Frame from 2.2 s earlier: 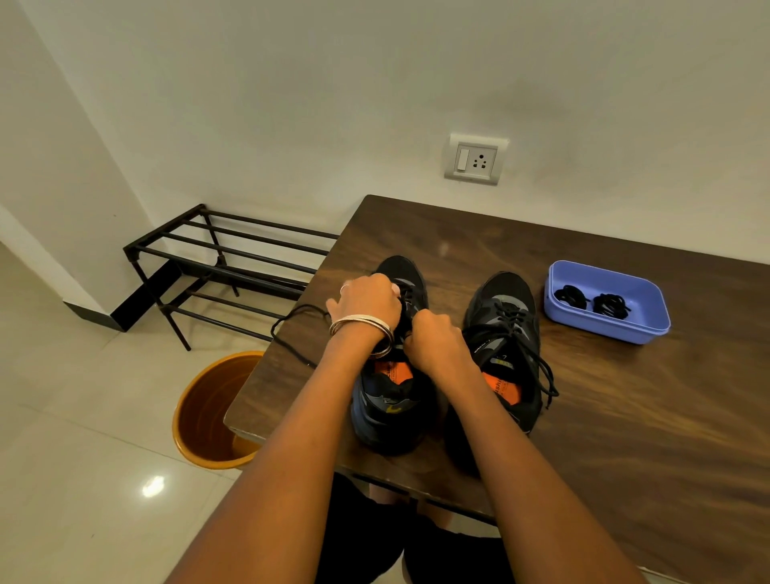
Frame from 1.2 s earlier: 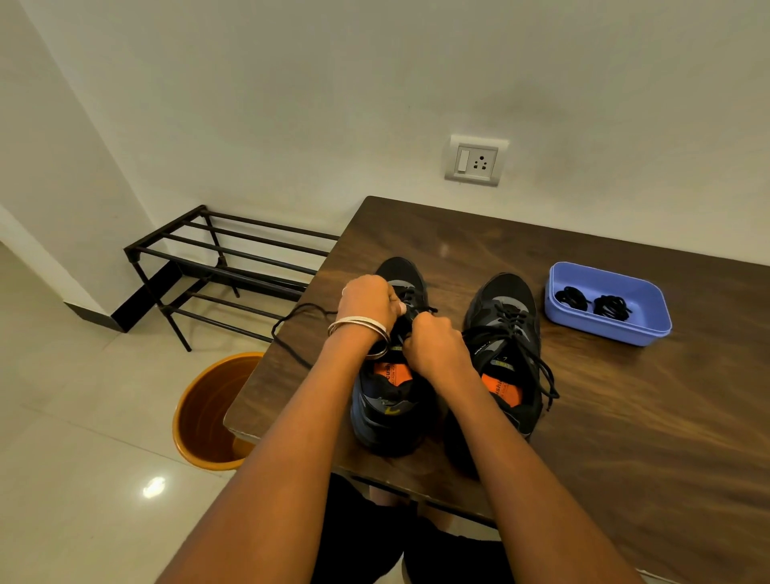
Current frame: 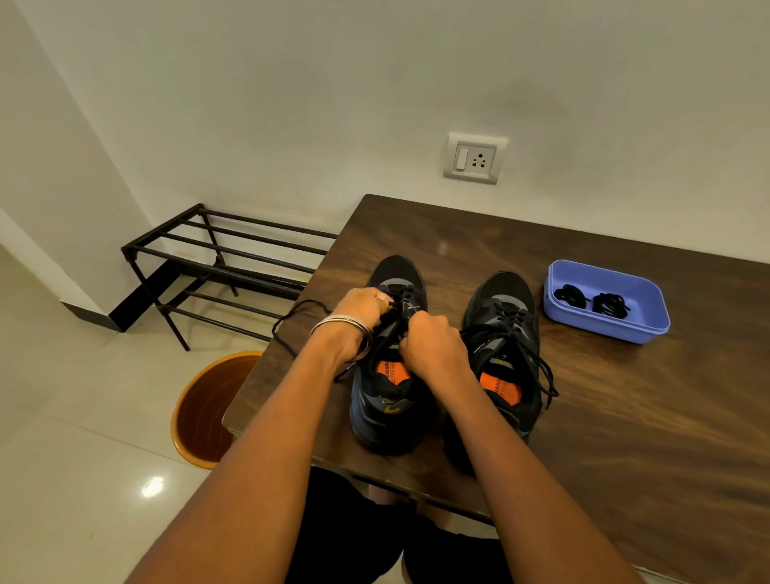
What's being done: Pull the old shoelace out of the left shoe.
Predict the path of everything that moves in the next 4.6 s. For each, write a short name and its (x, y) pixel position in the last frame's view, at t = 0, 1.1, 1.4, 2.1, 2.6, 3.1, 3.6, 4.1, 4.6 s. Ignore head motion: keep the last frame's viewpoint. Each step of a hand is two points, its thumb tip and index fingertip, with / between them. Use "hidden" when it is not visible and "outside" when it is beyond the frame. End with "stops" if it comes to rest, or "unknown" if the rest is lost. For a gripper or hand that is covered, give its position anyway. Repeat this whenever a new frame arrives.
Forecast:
black shoelace: (395, 306) (391, 305) (390, 307) (406, 302) (383, 305) (390, 304) (397, 289) (384, 304) (418, 281)
left hand: (379, 307)/(393, 312) (391, 338)/(373, 320) (388, 328)/(364, 315) (386, 327)/(364, 323) (387, 328)/(369, 328) (387, 329)/(371, 325) (386, 329)/(368, 325) stops
right hand: (410, 336)/(413, 338) (402, 331)/(395, 303) (405, 311)/(399, 301) (428, 295)/(416, 292) (401, 301)/(399, 299) (412, 282)/(408, 262) (429, 266)/(417, 263) (399, 314)/(395, 301) (472, 251)/(463, 248)

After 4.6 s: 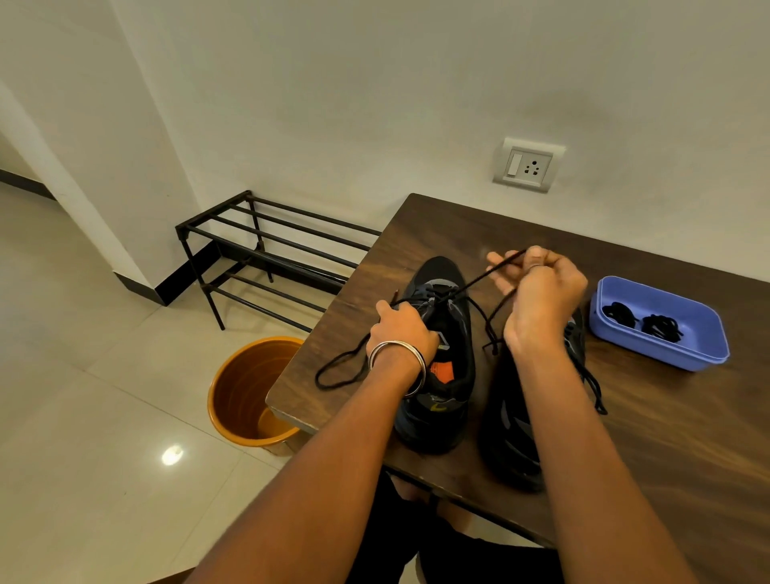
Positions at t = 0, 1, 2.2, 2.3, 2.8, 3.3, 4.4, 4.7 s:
black shoelace: (469, 284) (475, 314) (454, 305) (446, 304) (450, 302) (439, 293) (437, 293) (428, 269)
left hand: (431, 331)/(409, 318) (437, 333)/(413, 326) (446, 286)/(439, 289) (431, 282)/(424, 287) (447, 291)/(446, 287) (419, 265)/(408, 262) (412, 254)/(410, 260) (392, 228)/(403, 230)
right hand: (528, 259)/(520, 255) (503, 281)/(490, 296) (459, 325)/(471, 323) (461, 321)/(473, 320) (460, 322)/(469, 318) (467, 326)/(472, 331) stops

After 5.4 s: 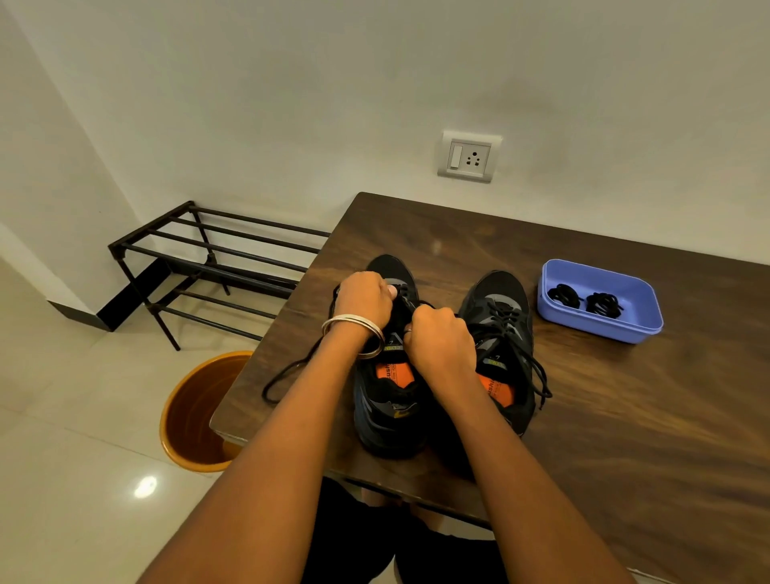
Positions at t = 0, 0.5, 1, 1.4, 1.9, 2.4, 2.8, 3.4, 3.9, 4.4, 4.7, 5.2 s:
black shoelace: (401, 299) (400, 292) (403, 297) (381, 305) (375, 299) (384, 303) (393, 298) (378, 303) (384, 296) (388, 294) (411, 301) (388, 295)
left hand: (385, 281)/(387, 292) (395, 275)/(397, 275) (398, 298)/(395, 302) (365, 298)/(368, 304) (355, 302)/(334, 298) (381, 323)/(362, 315) (378, 323)/(361, 318) (383, 328)/(364, 320) stops
right hand: (416, 325)/(419, 327) (411, 327)/(417, 327) (411, 329)/(416, 328) (412, 329)/(416, 330) (400, 298)/(402, 287) (403, 305)/(400, 300) (421, 290)/(414, 296) (397, 290)/(395, 298) (418, 262)/(426, 242) (416, 275)/(405, 278) (458, 231)/(464, 240) (404, 285)/(403, 291)

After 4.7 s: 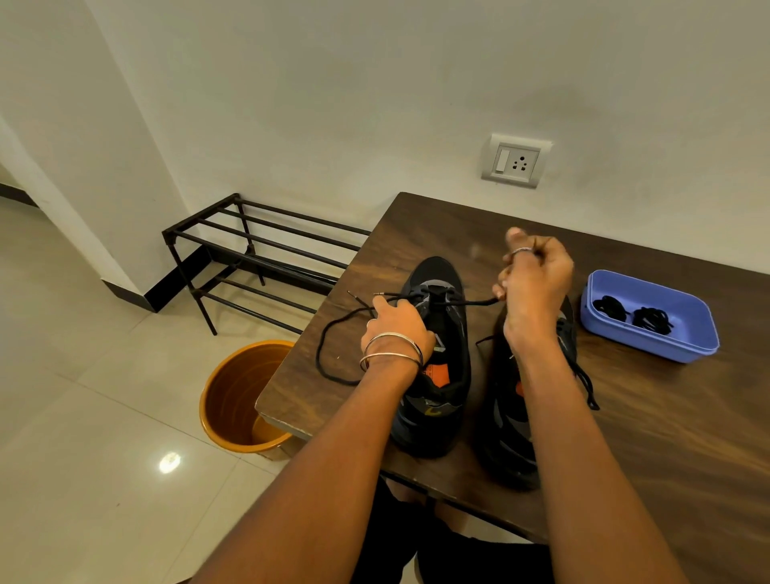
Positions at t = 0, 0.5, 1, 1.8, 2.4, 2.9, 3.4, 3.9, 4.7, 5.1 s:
black shoelace: (457, 302) (433, 295) (431, 296) (457, 298) (449, 301) (417, 292) (442, 300) (421, 277) (442, 272) (436, 290)
left hand: (429, 332)/(405, 315) (427, 331)/(403, 316) (427, 331)/(404, 315) (435, 273)/(439, 265) (435, 290)/(433, 286) (399, 274)/(404, 281) (436, 285)/(431, 282) (410, 241)/(417, 247) (411, 246)/(429, 250) (436, 260)/(440, 263)
right hand: (512, 235)/(517, 245) (449, 286)/(447, 292) (437, 303)/(437, 280) (483, 264)/(498, 241) (457, 317)/(474, 328) (457, 330)/(469, 335) (453, 334)/(459, 326) stops

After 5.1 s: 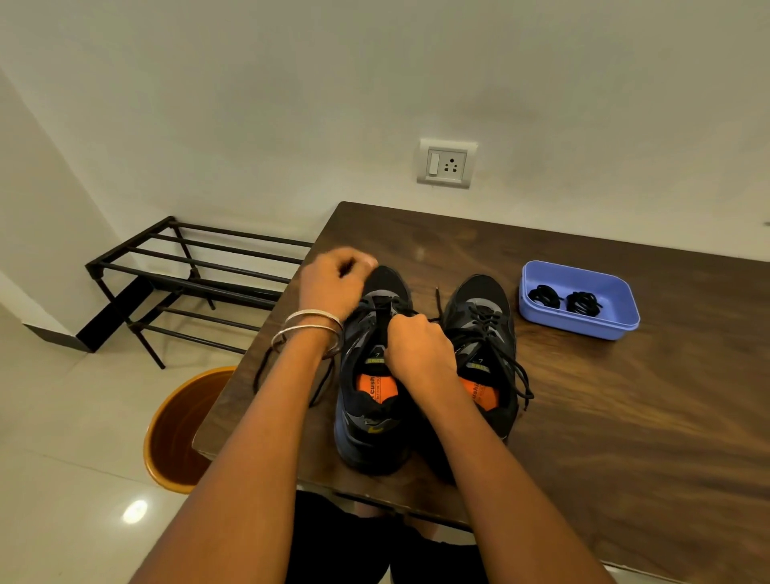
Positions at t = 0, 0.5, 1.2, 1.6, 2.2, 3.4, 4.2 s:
black shoelace: (373, 299) (377, 290) (395, 310) (390, 310) (375, 302) (375, 307) (358, 302)
left hand: (369, 269)/(374, 272) (357, 283)/(372, 286) (389, 302)/(389, 302) (384, 304)/(381, 314) (360, 297)/(372, 298) (385, 346)/(366, 327) (361, 326)/(357, 306)
right hand: (397, 343)/(398, 335) (401, 346)/(402, 338) (398, 342)/(401, 329) (398, 342)/(401, 331) (398, 342)/(398, 335) (389, 305)/(383, 305) (392, 287)/(393, 289)

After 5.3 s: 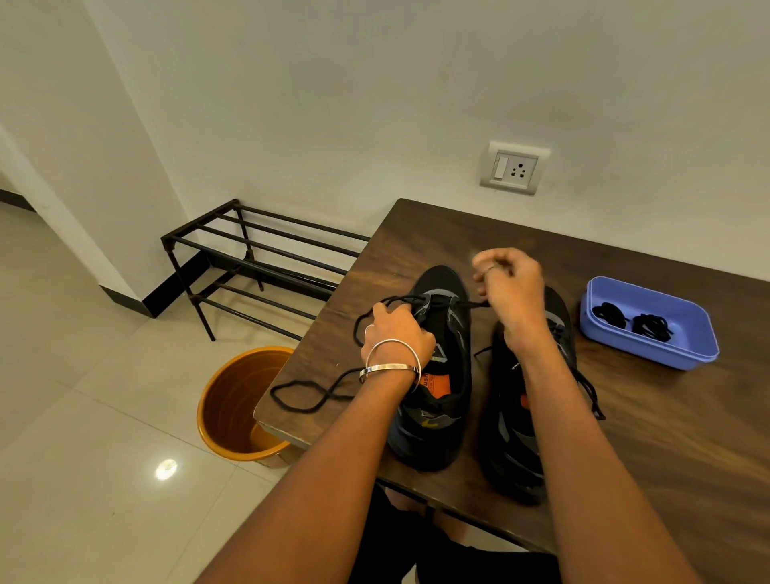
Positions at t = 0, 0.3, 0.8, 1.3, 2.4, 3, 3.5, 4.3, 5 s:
black shoelace: (436, 301) (417, 301) (417, 300) (472, 274) (419, 298) (429, 301) (424, 299) (438, 296) (491, 188)
left hand: (421, 328)/(411, 311) (426, 328)/(412, 309) (424, 328)/(412, 301) (422, 330)/(410, 307) (427, 333)/(410, 308) (429, 333)/(414, 301) (428, 331)/(416, 299) (437, 339)/(416, 301) (446, 324)/(426, 314)
right hand: (481, 261)/(473, 260) (435, 309)/(438, 309) (442, 298)/(446, 312) (508, 222)/(520, 215) (435, 285)/(440, 271) (452, 293)/(438, 300) (448, 283)/(452, 268) (445, 290)/(447, 289) (531, 127)/(515, 131)

